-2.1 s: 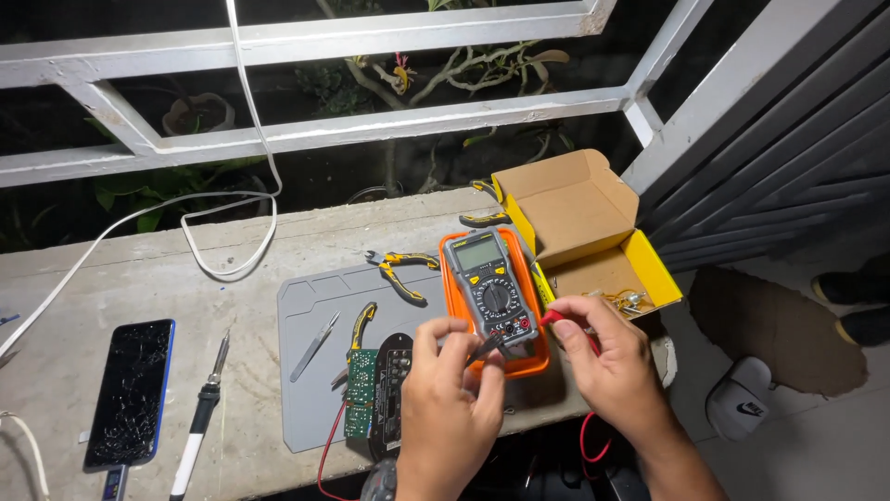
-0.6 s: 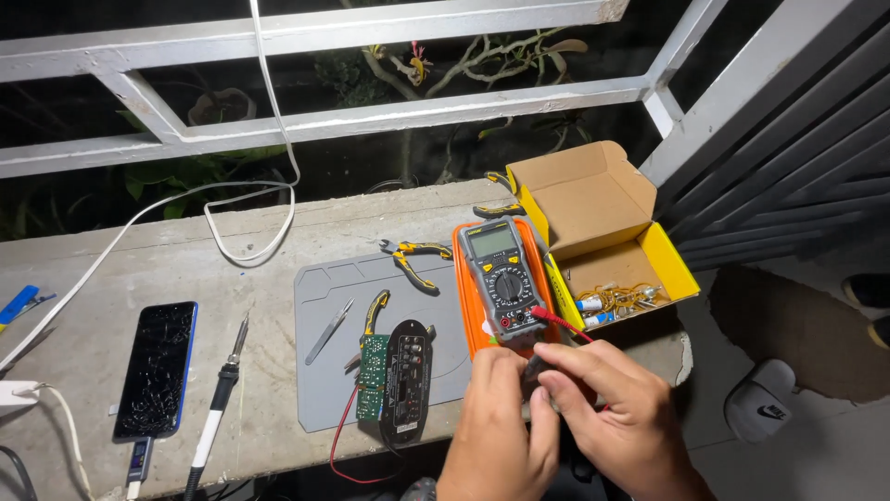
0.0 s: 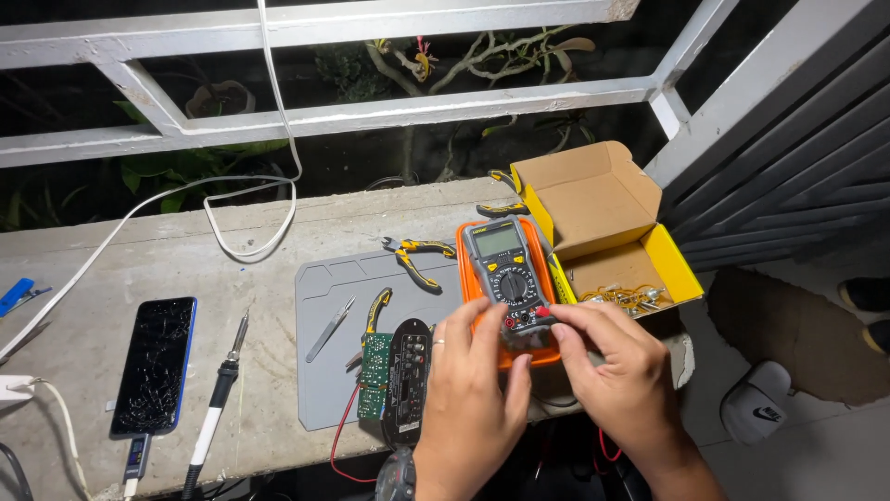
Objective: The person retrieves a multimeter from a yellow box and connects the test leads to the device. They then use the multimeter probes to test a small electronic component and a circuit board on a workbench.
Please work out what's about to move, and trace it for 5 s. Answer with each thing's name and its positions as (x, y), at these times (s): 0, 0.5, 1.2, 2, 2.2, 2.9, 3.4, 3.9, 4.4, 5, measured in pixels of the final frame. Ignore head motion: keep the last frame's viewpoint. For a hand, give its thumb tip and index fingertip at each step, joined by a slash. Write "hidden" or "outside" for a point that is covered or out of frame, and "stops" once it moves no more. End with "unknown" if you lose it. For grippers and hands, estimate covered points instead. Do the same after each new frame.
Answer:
red test lead with probe: (545, 313) (544, 314) (543, 315) (546, 319) (609, 371) (609, 371) (608, 423) (549, 486) outside outside
black test lead with probe: (528, 328) (513, 317) (521, 354) (532, 402) (532, 402) (532, 402) (480, 492) outside outside outside
left hand: (525, 358)/(505, 309) (519, 344)/(503, 308) (523, 337)/(507, 319) (522, 346)/(505, 318) (514, 380)/(508, 353) outside outside outside outside outside
right hand: (562, 326)/(553, 309) (536, 327)/(528, 308) (535, 331)/(526, 314) (597, 338)/(561, 318) (649, 385)/(628, 374) (555, 466)/(524, 435) (558, 482)/(551, 476) outside (398, 464)/(382, 451) outside

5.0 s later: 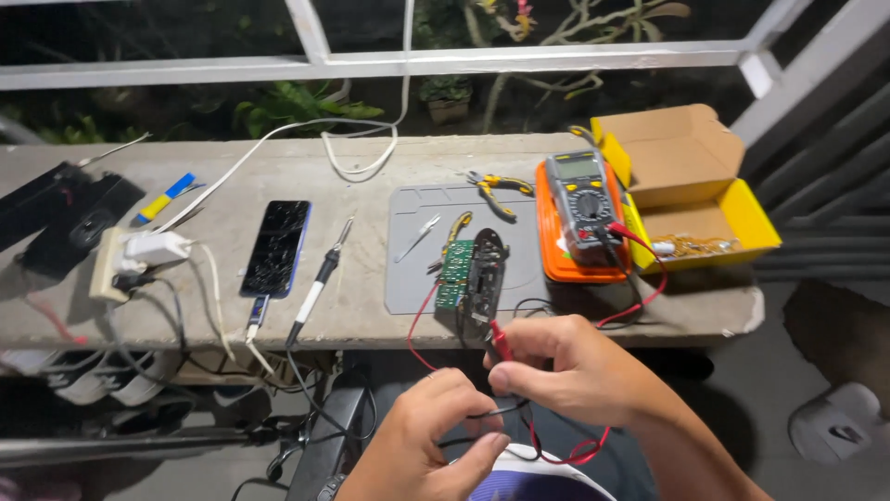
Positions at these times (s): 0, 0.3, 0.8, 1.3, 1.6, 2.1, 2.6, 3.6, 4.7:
red test lead with probe: (528, 411) (537, 389) (523, 400) (495, 412) (521, 433) (581, 449) (565, 422) (547, 376) (546, 389)
black test lead with probe: (501, 397) (570, 408) (527, 402) (506, 427) (556, 467) (597, 428) (767, 394) (595, 417) (607, 419)
left hand: (500, 434)/(495, 428) (501, 409)/(504, 388) (513, 391)/(512, 392) (466, 394)/(459, 392) (498, 417)/(484, 414) (524, 473)/(532, 448) (496, 485)/(489, 480) (524, 405)/(557, 375) (527, 459)/(543, 423)
right hand: (492, 374)/(506, 383) (513, 387)/(505, 395) (510, 422)/(515, 382) (605, 472)/(583, 407) (570, 455)/(545, 435) (560, 451)/(591, 448) (702, 377)/(707, 354) (507, 475)/(507, 438) (570, 424)/(559, 443)

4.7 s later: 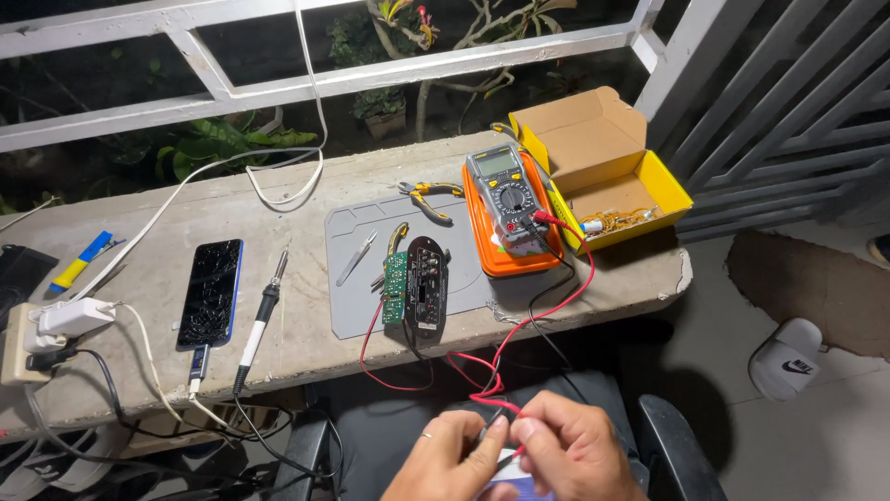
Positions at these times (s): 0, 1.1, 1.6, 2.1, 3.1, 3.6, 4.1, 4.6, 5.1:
red test lead with probe: (498, 390) (608, 367) (587, 378) (523, 330) (525, 369) (526, 411) (504, 347) (566, 341) (594, 312)
black test lead with probe: (487, 429) (414, 401) (467, 442) (536, 408) (545, 350) (537, 409) (553, 364) (616, 337) (616, 334)
left hand: (491, 464)/(499, 424) (336, 411)/(351, 372) (477, 394)/(508, 297) (563, 433)/(550, 323) (533, 390)/(521, 372) (500, 421)/(491, 381) (482, 385)/(491, 399) (527, 370)/(530, 359) (535, 342)/(541, 338)
right hand: (526, 420)/(519, 441) (721, 316)/(720, 360) (572, 413)/(529, 423) (523, 436)/(500, 440) (550, 352)/(463, 350) (559, 324)/(490, 328) (550, 322)/(478, 324) (560, 346)/(529, 340) (574, 316)/(553, 317)

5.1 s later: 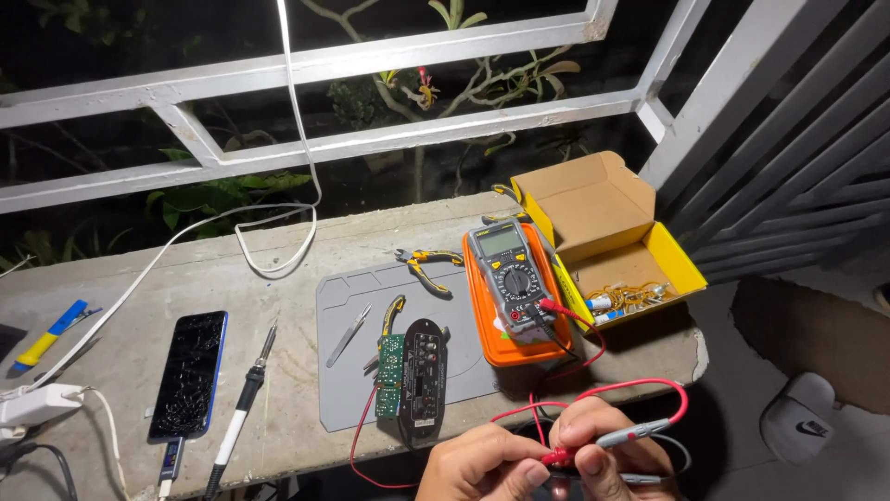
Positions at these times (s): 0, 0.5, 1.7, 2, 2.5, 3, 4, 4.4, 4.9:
red test lead with probe: (612, 438) (662, 365) (645, 345) (651, 344) (654, 347) (663, 350) (639, 352) (582, 410) (507, 455)
black test lead with probe: (640, 477) (655, 394) (645, 374) (648, 374) (651, 377) (661, 381) (642, 388) (543, 445) outside
left hand: (546, 466)/(551, 455) (506, 270)/(510, 272) (518, 280)/(503, 283) (520, 275)/(502, 281) (525, 267)/(514, 276) (516, 251)/(510, 272) (533, 286)/(540, 274) (510, 440)/(516, 416) (445, 487)/(449, 478)
right hand: (592, 453)/(566, 442) (614, 352)/(608, 333) (604, 336)/(594, 322) (606, 336)/(597, 320) (611, 337)/(600, 322) (619, 340)/(607, 326) (603, 350)/(590, 336) (560, 413)/(550, 386) (488, 470)/(476, 445)

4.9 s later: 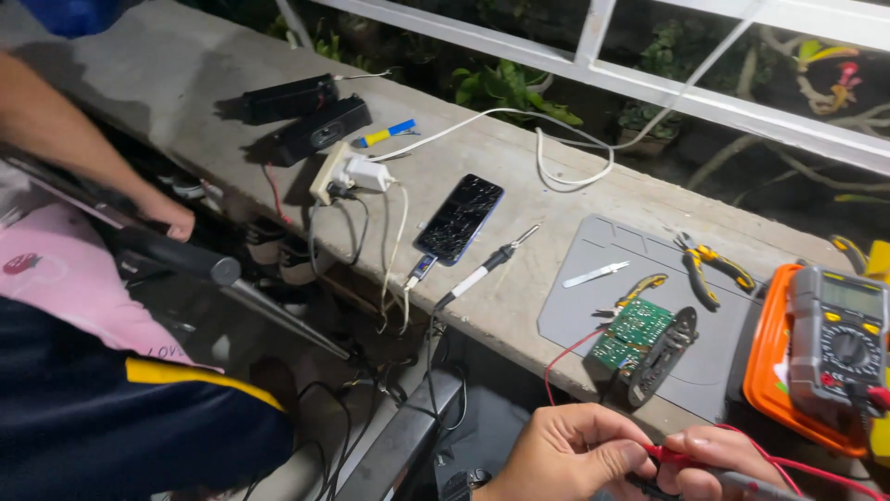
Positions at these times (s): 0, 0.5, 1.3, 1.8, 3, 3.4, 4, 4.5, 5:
red test lead with probe: (730, 476) (692, 451) (728, 492) outside outside outside (702, 481) outside outside
black test lead with probe: (654, 487) (636, 459) (658, 486) outside outside outside outside outside outside
black power cord with plug: hidden (602, 393) (602, 393) (602, 393) (602, 393) (594, 400) (626, 427) (615, 455) (628, 500)
left hand: (646, 450)/(649, 447) (606, 429)/(610, 421) (624, 435)/(620, 444) (507, 331)/(504, 376) (583, 478)/(578, 486) (612, 459)/(597, 449) (637, 470)/(635, 473) outside/(659, 474) (648, 477)/(660, 475)
right hand: (690, 472)/(686, 443) (664, 455)/(659, 427) (691, 492)/(683, 457) (795, 489)/(781, 469) (746, 489)/(740, 473) (723, 499)/(713, 479) (660, 495)/(648, 459) outside outside/(655, 482)

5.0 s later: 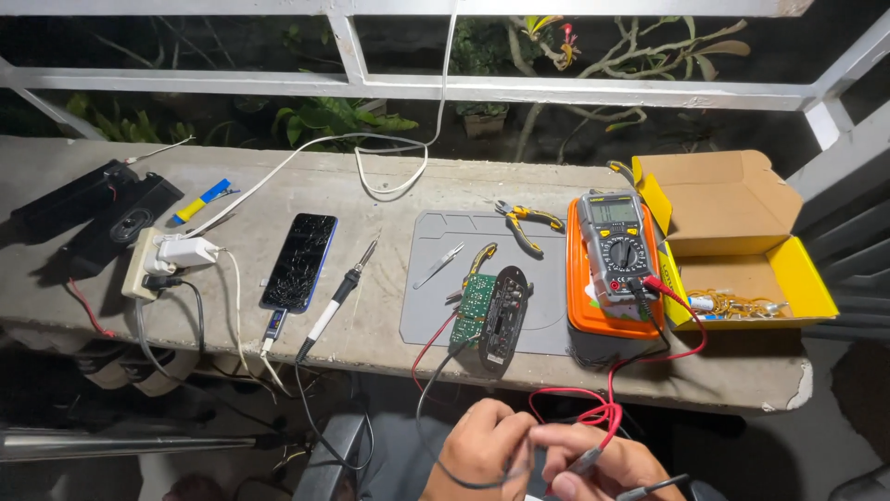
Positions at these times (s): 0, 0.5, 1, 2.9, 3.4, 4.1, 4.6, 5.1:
red test lead with probe: (595, 445) (571, 433) (612, 433) (577, 418) (631, 446) (610, 438) (643, 416) (601, 397)
black test lead with probe: (640, 490) (616, 468) (650, 479) (618, 472) (632, 373) (626, 417) (657, 461) (623, 453)
black power cord with plug: (466, 480) (457, 437) (486, 424) (409, 471) (534, 438) (495, 369) (421, 334) (416, 385)
left hand: (527, 434)/(536, 426) (418, 436)/(444, 428) (423, 437)/(414, 481) outside (482, 438)/(511, 451) (495, 440)/(518, 400) (408, 355)/(439, 362) (425, 381)/(448, 387)
right hand: (559, 481)/(536, 434) (550, 475)/(530, 461) (574, 462)/(567, 462) (556, 474)/(548, 477) outside outside (601, 427)/(580, 392) (563, 420)/(549, 398)

